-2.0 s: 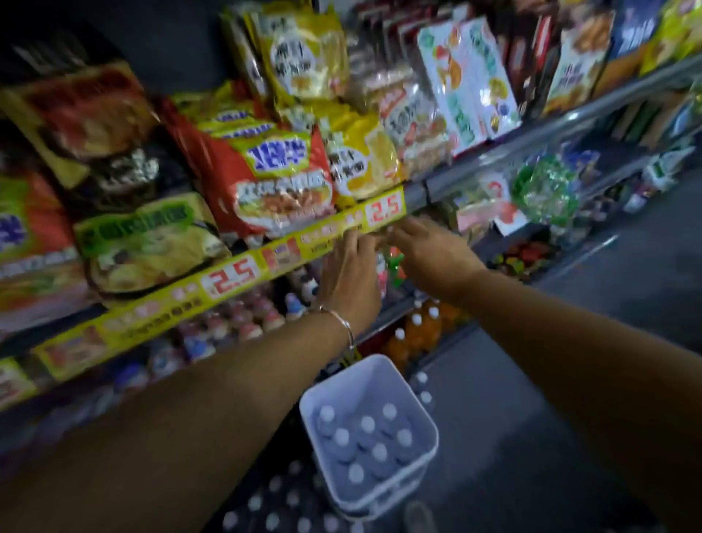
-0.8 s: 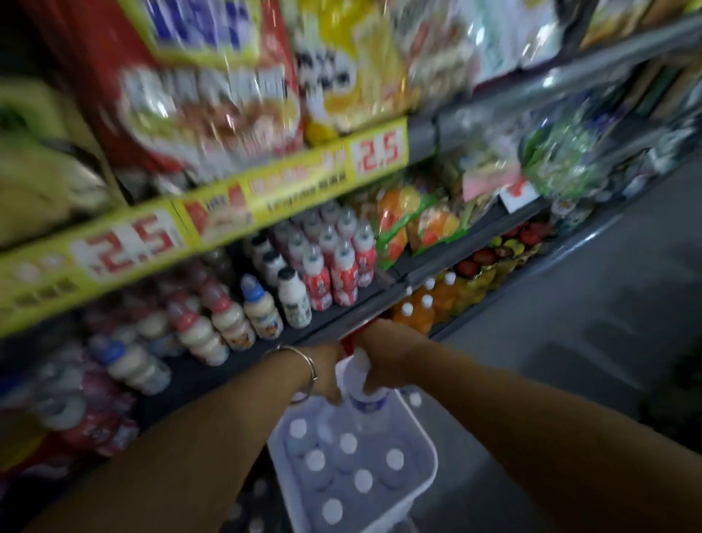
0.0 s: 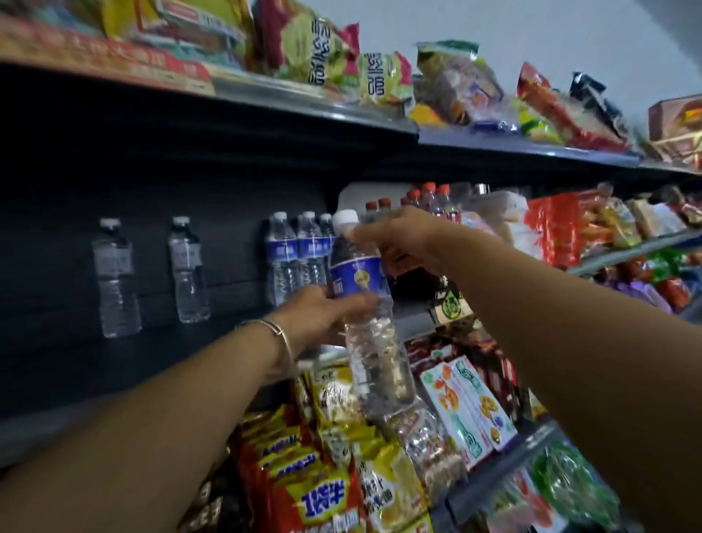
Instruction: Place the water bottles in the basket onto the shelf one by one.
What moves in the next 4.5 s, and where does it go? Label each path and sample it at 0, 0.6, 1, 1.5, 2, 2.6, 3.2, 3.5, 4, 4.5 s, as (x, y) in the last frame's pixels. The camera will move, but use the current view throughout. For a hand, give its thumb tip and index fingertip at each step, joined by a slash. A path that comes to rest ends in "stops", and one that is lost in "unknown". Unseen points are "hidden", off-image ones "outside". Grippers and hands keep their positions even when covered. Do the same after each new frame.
clear water bottle with blue label: (367, 313) (345, 240) (349, 253) (347, 253) (340, 254) (335, 251) stops
left hand: (381, 305)/(375, 306) (344, 280)/(344, 269) (356, 285)/(340, 278) (345, 289)/(336, 290) (339, 289)/(335, 286) (351, 282)/(343, 283) (394, 501)/(395, 462) outside outside outside
right hand: (342, 233)/(357, 246) (336, 222)/(343, 223) (337, 238)/(340, 235) (332, 258)/(340, 251) (332, 258)/(334, 252) (363, 267)/(350, 258) (429, 481)/(416, 448) outside outside outside

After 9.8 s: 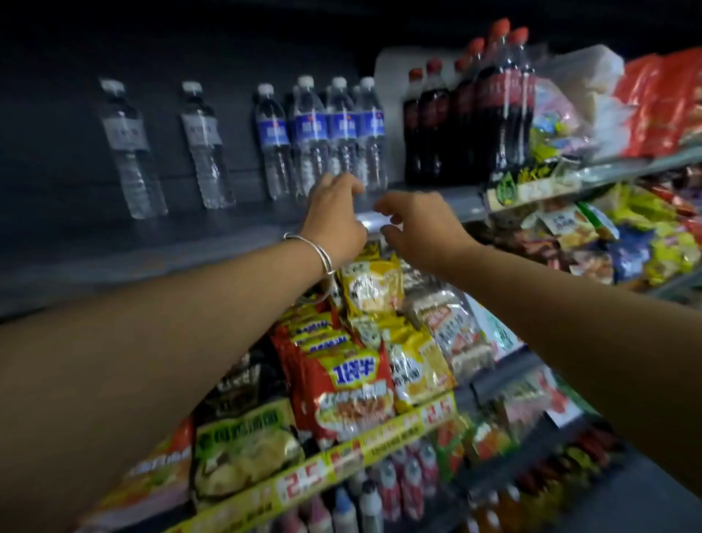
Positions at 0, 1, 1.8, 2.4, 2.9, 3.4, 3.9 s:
clear water bottle with blue label: hidden outside outside (433, 343) (367, 93) (334, 116) (295, 139)
left hand: (362, 218)/(361, 188) outside outside (426, 359)/(426, 328) (396, 74)/(369, 85) (340, 158)/(334, 149) (319, 176)/(274, 153)
right hand: (382, 226)/(373, 206) outside outside (404, 239)/(427, 240) (338, 51)/(354, 74) (331, 93)/(329, 98) (286, 128)/(298, 117)

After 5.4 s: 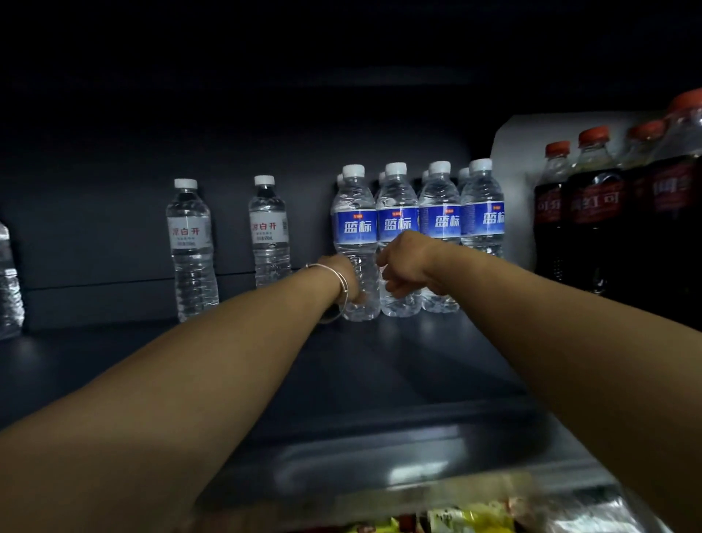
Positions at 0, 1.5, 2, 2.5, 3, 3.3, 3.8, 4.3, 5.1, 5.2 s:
clear water bottle with blue label: hidden hidden outside outside hidden hidden (407, 213) (377, 248) (366, 246) (366, 245)
left hand: (367, 296)/(348, 281) outside outside unknown

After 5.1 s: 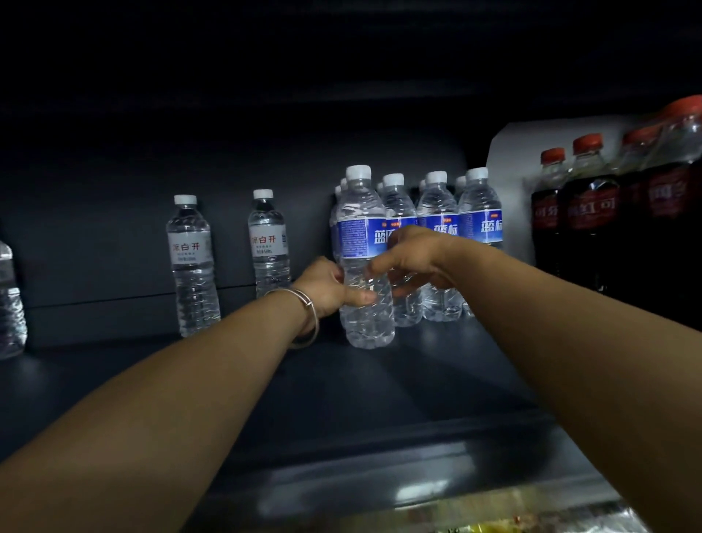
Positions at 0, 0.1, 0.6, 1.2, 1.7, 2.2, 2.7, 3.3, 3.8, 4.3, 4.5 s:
clear water bottle with blue label: outside outside outside outside outside outside outside outside hidden hidden (573, 225)
left hand: (376, 300)/(367, 287) (370, 300)/(366, 285) (376, 304)/(361, 283) (385, 320)/(372, 284) outside outside outside outside unknown
right hand: (363, 278)/(377, 264) (365, 280)/(379, 269) (350, 283)/(381, 270) (413, 318)/(403, 265) outside outside outside outside unknown

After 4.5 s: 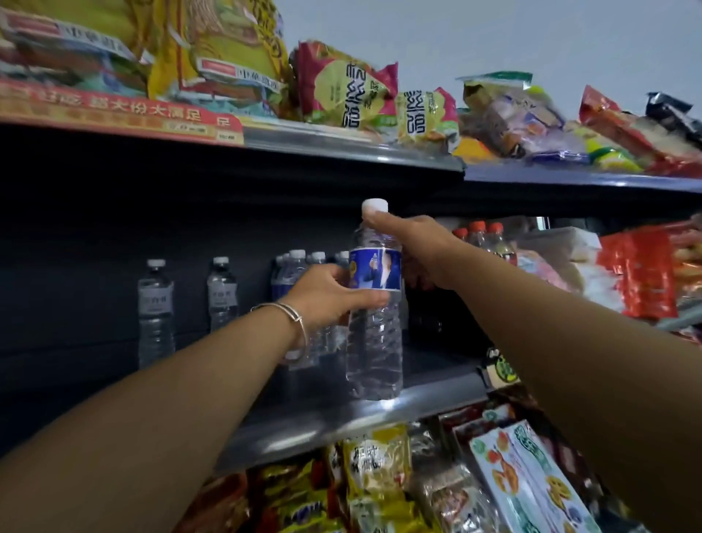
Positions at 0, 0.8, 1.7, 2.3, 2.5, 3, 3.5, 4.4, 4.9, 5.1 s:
clear water bottle with blue label: (374, 300) (362, 303) (348, 303) (334, 303) (332, 303) (332, 303) hidden hidden hidden hidden
left hand: (391, 297)/(374, 291) (360, 329)/(351, 308) (337, 327)/(327, 317) (315, 331)/(318, 319) (320, 335)/(322, 318) (374, 438)/(380, 398) outside outside outside outside
right hand: (359, 215)/(367, 243) (347, 279)/(351, 275) (336, 312)/(346, 306) (325, 310)/(340, 306) (329, 317)/(344, 305) (405, 430)/(391, 381) outside outside outside outside

